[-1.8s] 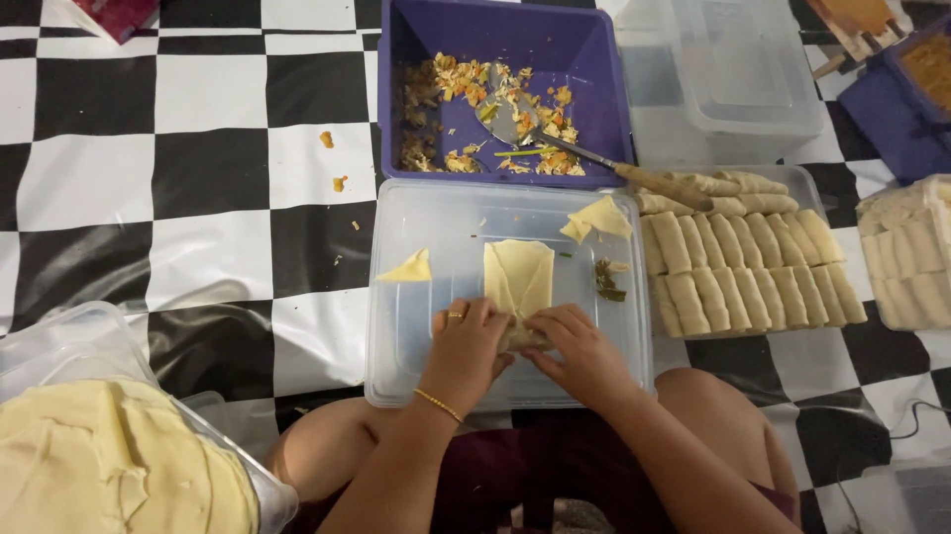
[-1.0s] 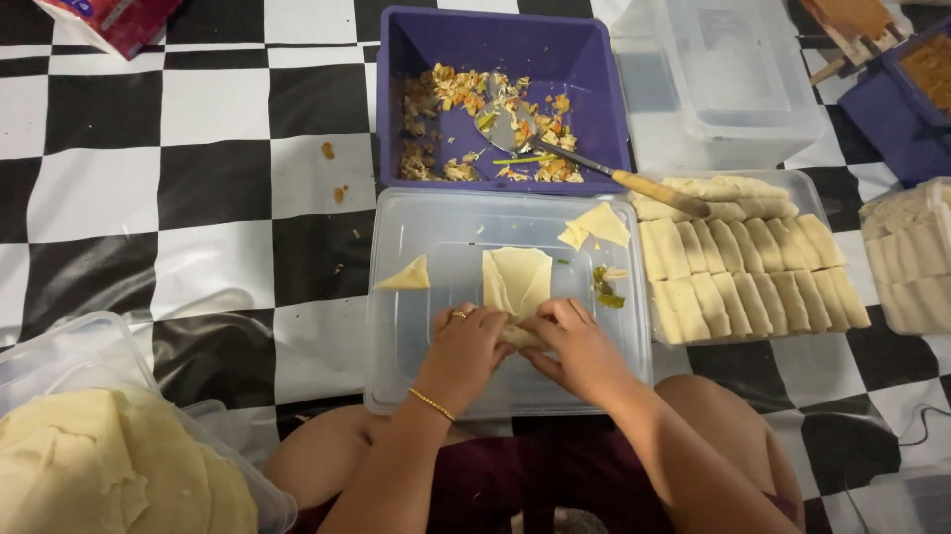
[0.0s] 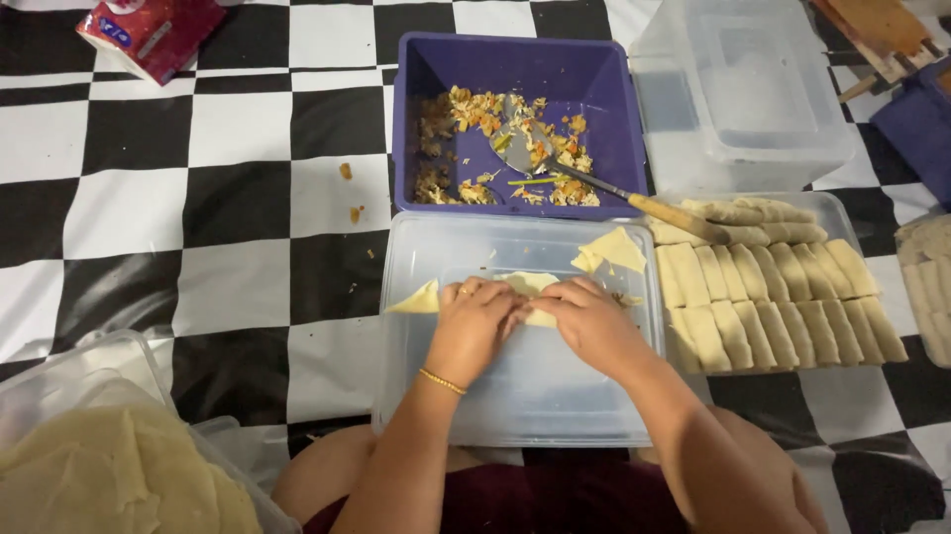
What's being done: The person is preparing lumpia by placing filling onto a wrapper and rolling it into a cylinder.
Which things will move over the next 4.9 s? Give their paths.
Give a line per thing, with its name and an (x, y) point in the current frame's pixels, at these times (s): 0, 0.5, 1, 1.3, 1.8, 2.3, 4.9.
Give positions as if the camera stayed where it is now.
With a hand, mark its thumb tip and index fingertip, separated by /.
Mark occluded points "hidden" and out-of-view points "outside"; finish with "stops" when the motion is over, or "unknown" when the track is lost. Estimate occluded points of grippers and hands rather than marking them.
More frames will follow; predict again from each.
rolled lumpia: (528, 300) (528, 293) (531, 280) (552, 330) (528, 311) (685, 314) hidden
left hand: (520, 319)/(521, 303) (513, 317)/(510, 290) (513, 302)/(515, 270) (523, 314)/(542, 309) (443, 289)/(543, 286) (569, 340)/(589, 307) (33, 459)/(23, 445)
right hand: (554, 308)/(537, 303) (548, 308)/(545, 291) (559, 294)/(541, 265) (544, 308)/(549, 280) (520, 357)/(551, 276) (686, 322)/(683, 304) unknown

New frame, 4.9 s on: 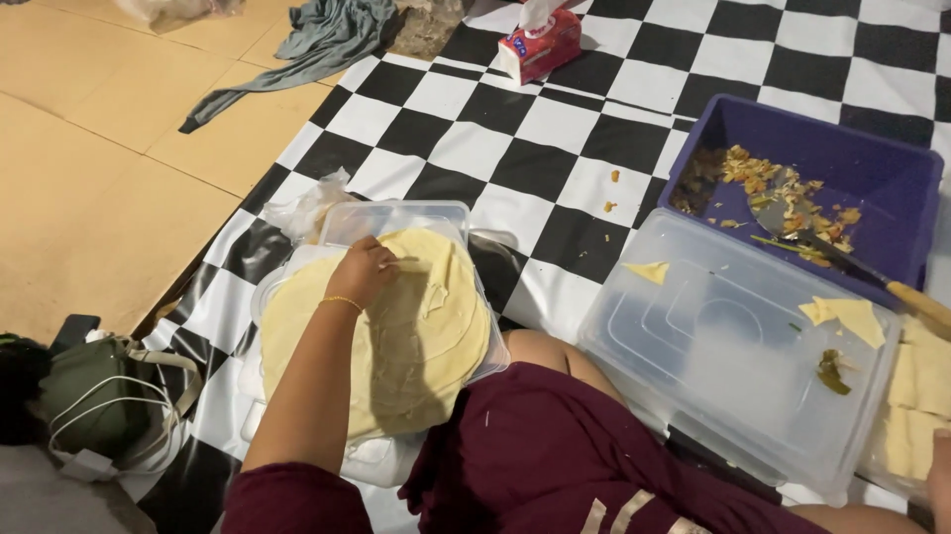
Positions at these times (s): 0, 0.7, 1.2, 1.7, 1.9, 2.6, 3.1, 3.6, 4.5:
thin pale lumpia wrapper: (371, 314) (365, 330) (453, 440) (674, 477) (761, 502) (801, 300) (738, 356) (749, 350) (749, 350)
metal serving spoon with wooden handle: (859, 268) (859, 268) (859, 268) (859, 268) (859, 268) (859, 268) (859, 268) (881, 267) (846, 251)
left hand: (397, 271)/(393, 264) (332, 352)/(325, 342) (441, 383)/(442, 360) (642, 459)/(641, 450) (677, 466)/(668, 448) (726, 287)/(723, 291) (660, 401)/(673, 375) (714, 258)/(721, 248) (671, 252)/(676, 245)

